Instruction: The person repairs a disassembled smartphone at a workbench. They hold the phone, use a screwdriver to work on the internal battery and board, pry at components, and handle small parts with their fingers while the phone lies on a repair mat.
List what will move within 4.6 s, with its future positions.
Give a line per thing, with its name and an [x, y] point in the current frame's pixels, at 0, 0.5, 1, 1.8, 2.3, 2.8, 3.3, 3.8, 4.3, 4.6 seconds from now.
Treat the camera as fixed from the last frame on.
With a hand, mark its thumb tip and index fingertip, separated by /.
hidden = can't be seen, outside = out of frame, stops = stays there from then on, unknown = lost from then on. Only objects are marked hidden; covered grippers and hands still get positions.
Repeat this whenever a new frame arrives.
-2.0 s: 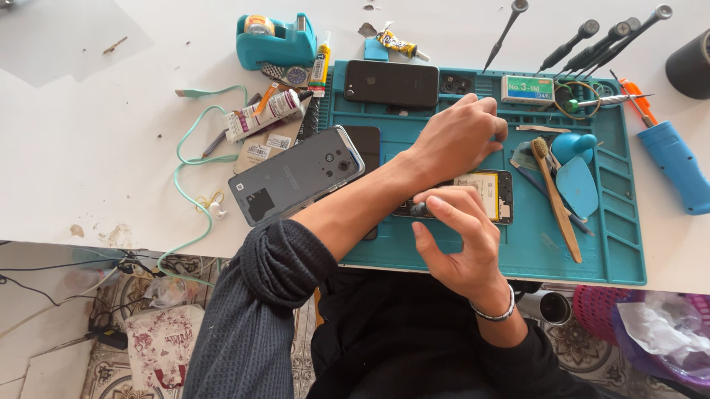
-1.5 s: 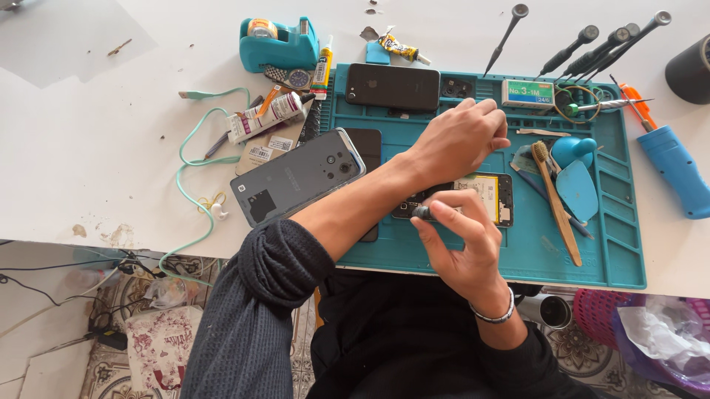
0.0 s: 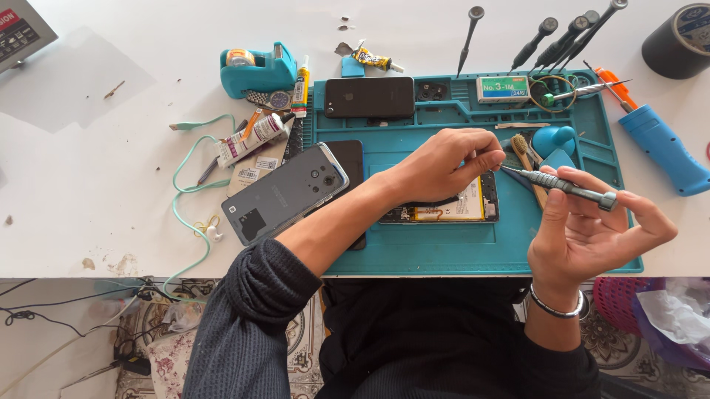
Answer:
grey-green precision screwdriver: [558, 184] [559, 185] [550, 188] [377, 216] [360, 218] [360, 213] [376, 212] [383, 211] [370, 215] [364, 218]
left hand: [505, 158]/[494, 164] [506, 160]/[497, 165] [481, 128]/[491, 145] [429, 97]/[456, 124] [429, 99]/[456, 125] [431, 100]/[456, 127] [473, 155]/[476, 148] [481, 163]/[485, 158] [473, 126]/[464, 121] [460, 120]/[450, 117]
right hand: [557, 182]/[617, 196] [557, 182]/[615, 197] [546, 188]/[610, 197] [374, 223]/[395, 208] [363, 229]/[368, 212] [355, 237]/[360, 206] [372, 233]/[380, 207] [377, 233]/[383, 206] [367, 236]/[368, 214] [362, 231]/[364, 210]

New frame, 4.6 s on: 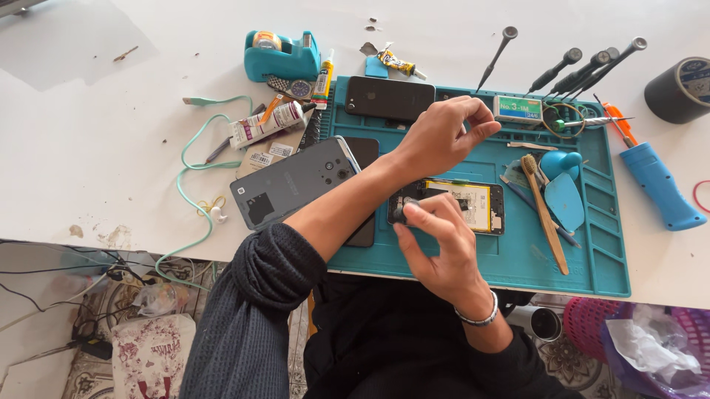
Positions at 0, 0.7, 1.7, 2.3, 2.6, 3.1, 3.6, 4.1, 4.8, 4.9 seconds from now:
grey-green precision screwdriver: [404, 211] [408, 209] [404, 210] [427, 203] [440, 196] [434, 194] [430, 193] [428, 190] stops
left hand: [499, 129]/[487, 126] [495, 133]/[482, 130] [490, 139]/[479, 133] [487, 140]/[476, 135] [488, 141]/[475, 136] stops
right hand: [395, 224]/[410, 202] [399, 221]/[412, 202] [400, 218]/[416, 202] [419, 213]/[450, 198] [436, 205]/[470, 191] [431, 204]/[460, 187] [426, 203]/[451, 184] [423, 199]/[447, 177] [417, 202]/[440, 181] [418, 202]/[438, 181]

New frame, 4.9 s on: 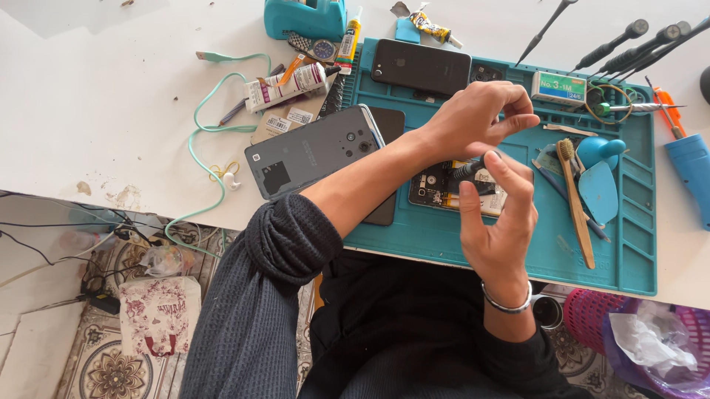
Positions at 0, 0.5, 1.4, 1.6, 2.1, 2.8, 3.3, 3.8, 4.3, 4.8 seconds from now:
grey-green precision screwdriver: [468, 170] [469, 170] [479, 172] [478, 175] [480, 172] [476, 178] [476, 178] [483, 178] [504, 173] [601, 89]
right hand: [460, 183]/[489, 160] [459, 188]/[490, 157] [474, 183]/[498, 160] [470, 184]/[499, 163] [471, 183]/[499, 164] [466, 189]/[494, 169] [471, 187]/[506, 173] [477, 187]/[517, 176] [504, 178]/[550, 182] [605, 96]/[639, 58]

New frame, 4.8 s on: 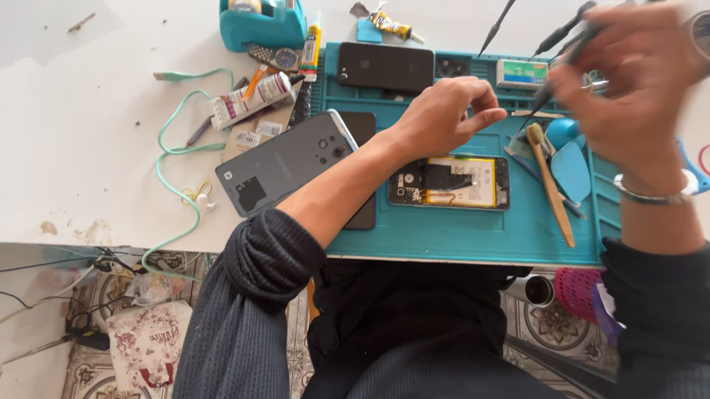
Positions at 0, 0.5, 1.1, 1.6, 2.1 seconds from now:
grey-green precision screwdriver: [558, 75] [557, 86] [557, 109] stops
left hand: [505, 115]/[486, 111] [542, 110]/[526, 106] [549, 113]/[529, 111] stops
right hand: [562, 82]/[590, 42] [552, 122]/[557, 84] [548, 133]/[549, 104] stops

